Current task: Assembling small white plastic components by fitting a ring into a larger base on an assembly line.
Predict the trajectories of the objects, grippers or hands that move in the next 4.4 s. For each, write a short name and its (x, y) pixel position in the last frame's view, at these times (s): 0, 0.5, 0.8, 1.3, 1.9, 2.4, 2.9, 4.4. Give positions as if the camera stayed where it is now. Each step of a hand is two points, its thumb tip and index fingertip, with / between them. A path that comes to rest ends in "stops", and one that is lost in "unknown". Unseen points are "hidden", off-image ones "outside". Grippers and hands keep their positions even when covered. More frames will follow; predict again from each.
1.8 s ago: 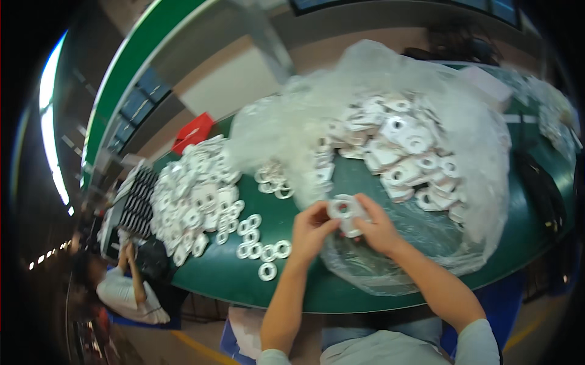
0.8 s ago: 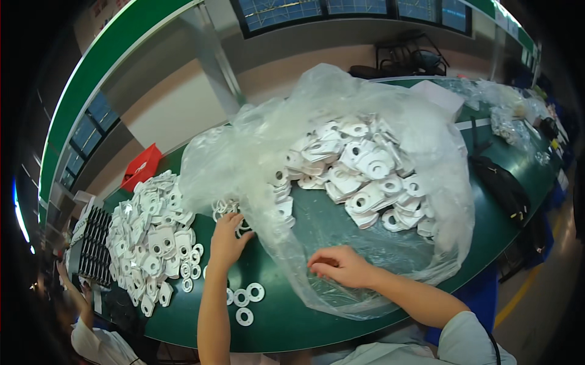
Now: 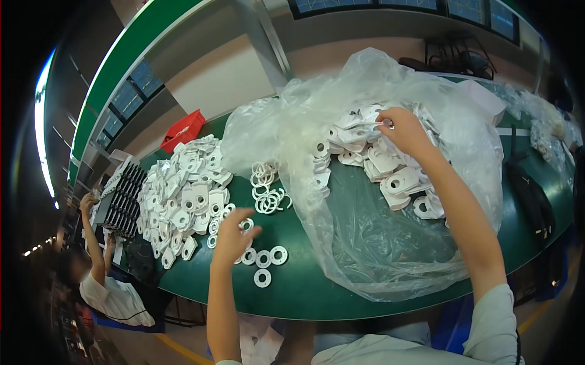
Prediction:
white plastic base plate: (371, 124) (347, 216) (348, 227) (359, 229) (356, 223) stops
flat white plastic washer: (279, 255) (279, 230) (341, 216) (354, 220) (347, 214) stops
left hand: (262, 233)/(254, 214) (276, 230)/(278, 224) (330, 211)/(332, 207) (342, 220)/(344, 210) (341, 221)/(335, 207) (330, 216)/(330, 210) (254, 202)/(252, 199) (311, 222)/(313, 208)
right hand: (380, 128)/(380, 123) (357, 227)/(356, 217) (358, 223)/(356, 208) (357, 226)/(345, 230) (357, 222)/(350, 217) (356, 223)/(351, 223) (359, 215)/(350, 219) (357, 216)/(347, 220)

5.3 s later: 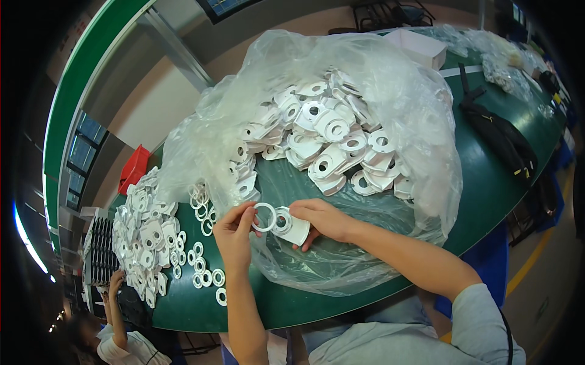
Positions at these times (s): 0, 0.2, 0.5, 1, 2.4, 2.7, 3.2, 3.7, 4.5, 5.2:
white plastic base plate: (290, 226) (288, 227) (290, 226) (292, 220) (296, 214) (295, 216) (297, 230) (295, 221) (293, 230) (297, 227)
flat white plastic washer: (282, 222) (279, 221) (280, 221) (282, 215) (289, 208) (287, 210) (290, 225) (288, 215) (283, 223) (289, 224)
thin white plastic ring: (263, 217) (277, 221) (279, 221) (281, 214) (288, 207) (287, 209) (290, 224) (288, 215) (283, 223) (289, 224)
left hand: (251, 209)/(255, 203) (264, 212)/(268, 206) (268, 213)/(270, 207) (256, 211)/(258, 206) (276, 215)/(278, 206) (276, 216)/(276, 206) (279, 220)/(278, 211) (283, 224)/(279, 204) (283, 216)/(276, 212) (294, 234)/(288, 211)
right hand: (291, 210)/(283, 221) (289, 210)/(283, 222) (288, 221)/(282, 222) (292, 224)/(285, 216) (295, 201)/(289, 210) (293, 203)/(288, 213) (290, 213)/(292, 225) (296, 198)/(288, 216) (291, 211)/(286, 226) (298, 208)/(295, 220)

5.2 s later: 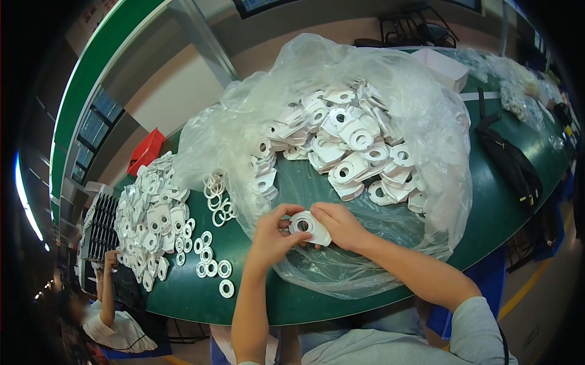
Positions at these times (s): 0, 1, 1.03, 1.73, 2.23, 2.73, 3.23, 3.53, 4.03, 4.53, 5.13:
white plastic base plate: hidden hidden hidden hidden (323, 173) (297, 230) (307, 241) (310, 231) (300, 233) stops
flat white plastic washer: (225, 268) (225, 268) (225, 268) (225, 268) (216, 259) (287, 232) (293, 242) (299, 229) (293, 228) stops
thin white plastic ring: (218, 217) (218, 217) (218, 217) (218, 217) (218, 217) (218, 217) (218, 217) (218, 229) (235, 214) (290, 226) (291, 227)
left hand: (307, 235)/(303, 211) (155, 202)/(151, 201) (171, 205)/(168, 202) (206, 225)/(202, 214) (228, 268)/(218, 250) (292, 242)/(283, 219) (290, 252)/(298, 231) (233, 236)/(231, 223) (239, 230)/(237, 222) (293, 242)/(297, 233) (285, 249)/(298, 238)
right hand: (313, 210)/(309, 221) (315, 222)/(312, 231) (311, 226)/(308, 234) (351, 184)/(345, 166) (338, 184)/(316, 161) (304, 244)/(279, 207) (303, 246)/(291, 219) (306, 232)/(299, 228) (307, 236)/(296, 223) (305, 240)/(291, 225) (306, 241)/(291, 228)

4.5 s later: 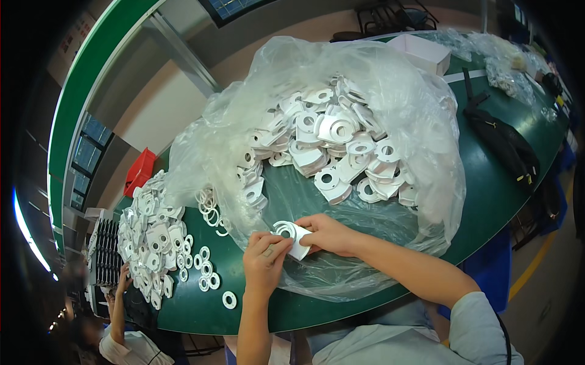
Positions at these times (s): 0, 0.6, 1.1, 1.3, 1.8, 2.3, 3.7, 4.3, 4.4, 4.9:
white plastic base plate: (294, 239) (295, 239) (293, 237) (295, 234) (300, 227) (302, 230) (303, 245) (287, 238) stops
flat white plastic washer: (285, 235) (287, 234) (286, 231) (287, 228) (295, 220) (296, 224) (298, 241) hidden hidden hidden
thin white plastic ring: (284, 232) (286, 233) (285, 230) (286, 227) (291, 220) (290, 225) (293, 240) hidden hidden hidden
left hand: (288, 248)/(290, 239) (281, 255)/(293, 244) (288, 254)/(295, 242) (285, 254)/(294, 239) (283, 230)/(283, 218) (284, 231)/(284, 222) (286, 237)/(285, 229) (284, 249)/(277, 243) (286, 255)/(277, 249) (286, 258)/(279, 254)
right hand: (300, 244)/(286, 231) (302, 246)/(286, 234) (299, 244)/(285, 229) (297, 239)/(286, 227) (301, 219)/(294, 217) (301, 218)/(295, 223) (296, 229)/(295, 235) (299, 246)/(288, 238) (300, 251)/(287, 245) (296, 259)/(288, 251)

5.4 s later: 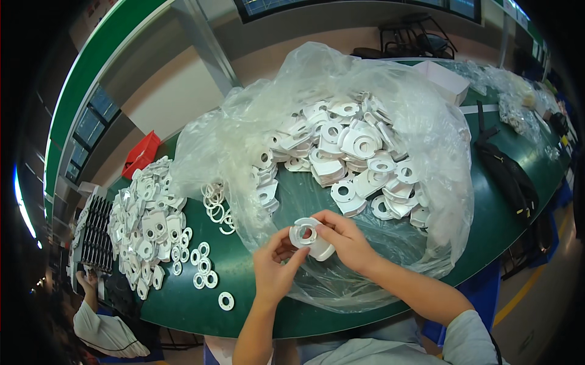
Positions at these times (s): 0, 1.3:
white plastic base plate: (313, 238) (152, 242)
flat white plastic washer: (305, 233) (146, 240)
thin white plastic ring: (304, 232) (146, 240)
left hand: (303, 247)/(296, 228) (137, 238)/(143, 241)
right hand: (316, 232)/(307, 225) (314, 251)/(304, 241)

